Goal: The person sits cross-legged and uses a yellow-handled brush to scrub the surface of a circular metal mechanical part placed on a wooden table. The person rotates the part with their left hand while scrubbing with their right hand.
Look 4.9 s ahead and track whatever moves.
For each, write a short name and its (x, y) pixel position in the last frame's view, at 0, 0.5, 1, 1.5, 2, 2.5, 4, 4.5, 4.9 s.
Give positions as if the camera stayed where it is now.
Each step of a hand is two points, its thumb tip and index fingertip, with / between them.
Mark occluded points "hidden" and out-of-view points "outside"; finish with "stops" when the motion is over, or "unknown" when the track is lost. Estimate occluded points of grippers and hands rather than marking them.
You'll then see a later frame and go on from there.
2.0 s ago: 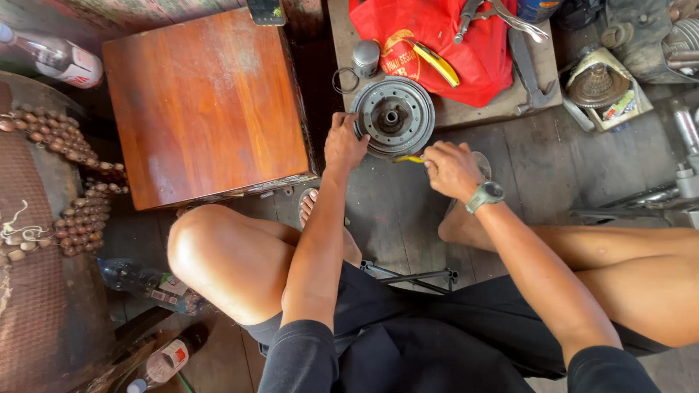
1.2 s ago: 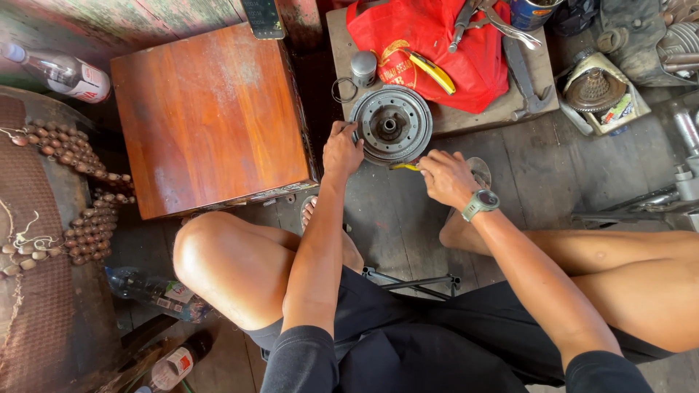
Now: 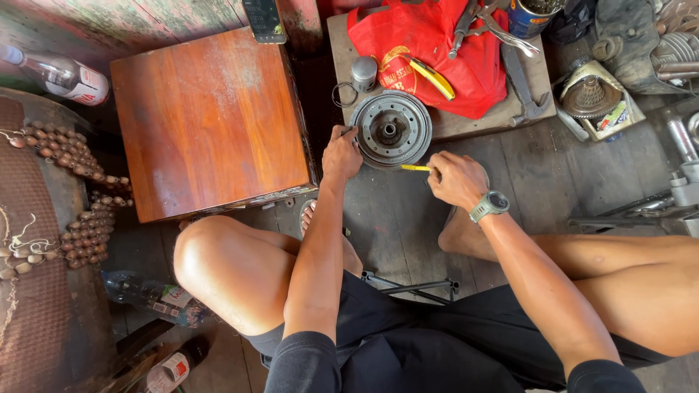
yellow-handled brush: (424, 168) (409, 169) (406, 169) (398, 170) (391, 172) (394, 174) (383, 172) (374, 168) (365, 164)
left hand: (355, 144)/(356, 130) (353, 145)/(357, 131) (350, 144)/(356, 130) (338, 140)/(342, 121) (344, 141)/(341, 129) (349, 144)/(347, 140) (356, 159)/(358, 157) (358, 160)/(359, 155) (361, 162)/(357, 157)
right hand: (433, 172)/(435, 172) (420, 173)/(420, 173) (415, 174)/(416, 175) (409, 177)/(407, 176) (402, 180)/(401, 181) (403, 180)/(404, 181) (392, 183)/(391, 179) (382, 179)/(380, 170) (373, 176)/(371, 169)

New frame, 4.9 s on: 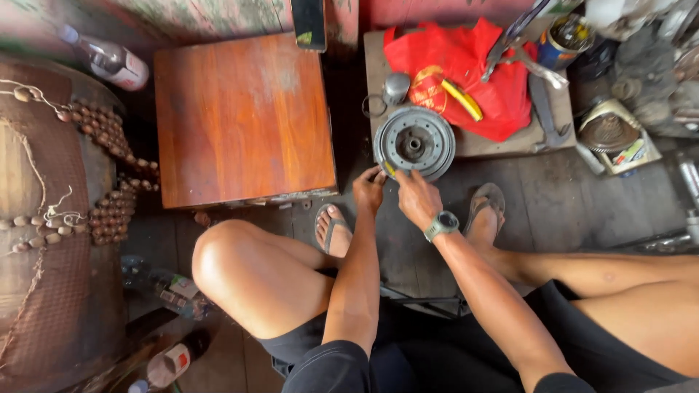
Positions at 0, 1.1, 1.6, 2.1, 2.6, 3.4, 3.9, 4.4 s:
yellow-handled brush: (393, 172) (396, 176) (392, 172) (392, 167) (387, 154) (386, 156) (395, 170) (388, 156)
left hand: (384, 172)/(381, 167) (387, 176)/(386, 172) (387, 177)/(386, 170) (403, 185)/(405, 181) (402, 183)/(405, 181) (404, 183)/(407, 181) stops
right hand: (401, 185)/(399, 178) (404, 195)/(401, 184) (400, 189)/(396, 181) (397, 193)/(398, 174) (390, 180)/(392, 163) (383, 181)/(390, 163) (400, 197)/(401, 179) (396, 175)/(393, 163)

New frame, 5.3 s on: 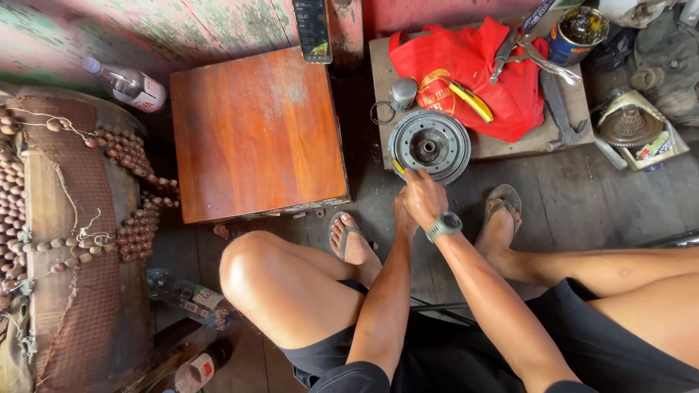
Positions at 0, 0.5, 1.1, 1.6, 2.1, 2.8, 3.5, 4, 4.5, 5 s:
circular metal mechanical part: (429, 147) (430, 148) (430, 143) (430, 146) (429, 146) (430, 147) (429, 146) (428, 147) (431, 151) (405, 166)
yellow-handled brush: (401, 170) (409, 179) (404, 172) (402, 169) (406, 175) (424, 149) (476, 155) (472, 149) (476, 148) (452, 169)
black folding stool: (439, 308) (439, 308) (439, 308) (439, 308) (439, 308) (439, 308) (439, 308) (439, 308) (439, 308) (399, 317)
left hand: (425, 188)/(427, 188) (426, 186)/(429, 187) (427, 186)/(429, 188) (431, 189)/(432, 192) (430, 189)/(432, 192) (431, 185)/(433, 190) (408, 166)/(396, 167) (410, 170)/(397, 172) (401, 183)/(395, 183) (452, 330)/(449, 315)
right hand: (410, 190)/(407, 176) (420, 197)/(415, 187) (414, 185)/(410, 181) (411, 182)/(408, 175) (417, 193)/(413, 181) (429, 157)/(427, 154) (450, 160)/(470, 155) (443, 155)/(469, 151) (443, 155)/(474, 151) (424, 168)/(443, 156)

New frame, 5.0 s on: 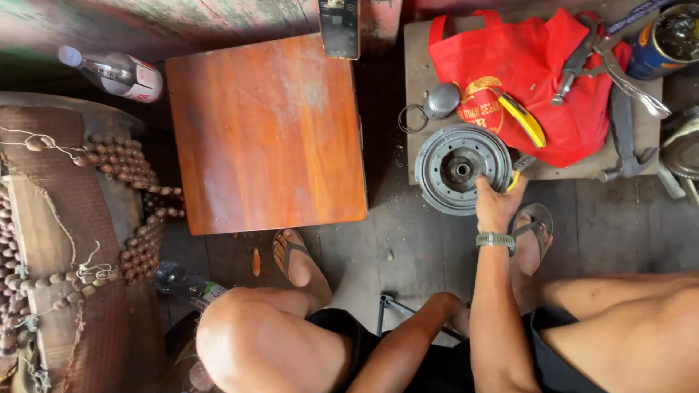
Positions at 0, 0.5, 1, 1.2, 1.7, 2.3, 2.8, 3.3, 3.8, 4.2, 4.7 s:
circular metal mechanical part: (463, 170) (447, 168) (410, 174) (388, 180) (374, 156) (378, 151) stops
yellow-handled brush: (513, 183) (503, 181) (462, 173) (435, 170) (416, 138) (416, 126) (436, 163) (434, 170) (428, 166) (438, 157) (424, 165)
black folding stool: (421, 317) (403, 302) (405, 291) stops
left hand: (473, 342)/(470, 327) (431, 321)/(426, 296) (376, 203)/(361, 208) (361, 164)/(351, 171) (349, 151)/(339, 146) (350, 150)/(332, 138) (360, 158)/(351, 111) (381, 158)/(364, 105) stops
right hand: (483, 177)/(506, 168) (463, 175)/(489, 168) (422, 170)/(450, 162) (404, 178)/(429, 167) (389, 152)/(420, 136) (395, 144)/(415, 130) (441, 168)/(440, 160) (427, 172)/(424, 172) (419, 170)/(421, 173) (431, 164)/(430, 166) (417, 173)/(417, 177)

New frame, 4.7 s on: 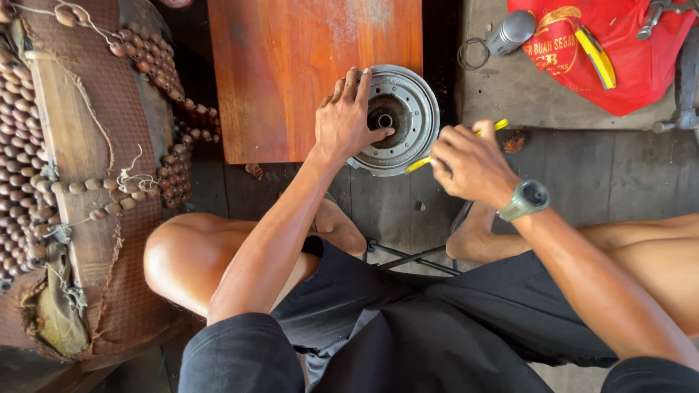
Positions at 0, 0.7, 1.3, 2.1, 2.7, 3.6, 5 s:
yellow-handled brush: (451, 147) (471, 134) (456, 146) (456, 144) (465, 140) (447, 152) (448, 153)
right hand: (441, 156)/(442, 163) (454, 145)/(457, 149) (443, 156)/(446, 161) (441, 153)/(444, 158) (453, 148)/(454, 151) (437, 161)/(438, 164) (435, 161)/(437, 165)

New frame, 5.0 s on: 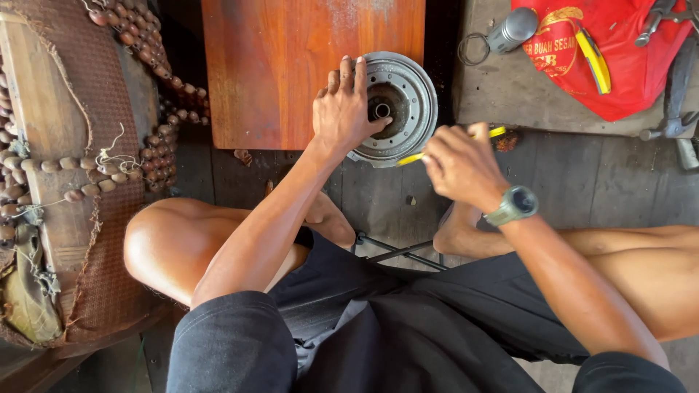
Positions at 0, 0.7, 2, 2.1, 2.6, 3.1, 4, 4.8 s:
yellow-handled brush: (446, 148) (451, 145) (455, 145) (467, 136) (462, 143) (448, 149) (464, 140) (463, 142)
right hand: (432, 156)/(433, 160) (436, 152)/(442, 157) (440, 154)/(442, 157) (451, 145)/(455, 148) (444, 151)/(448, 154) (431, 157)/(435, 162) (449, 148)/(452, 150) (445, 149)/(449, 154)

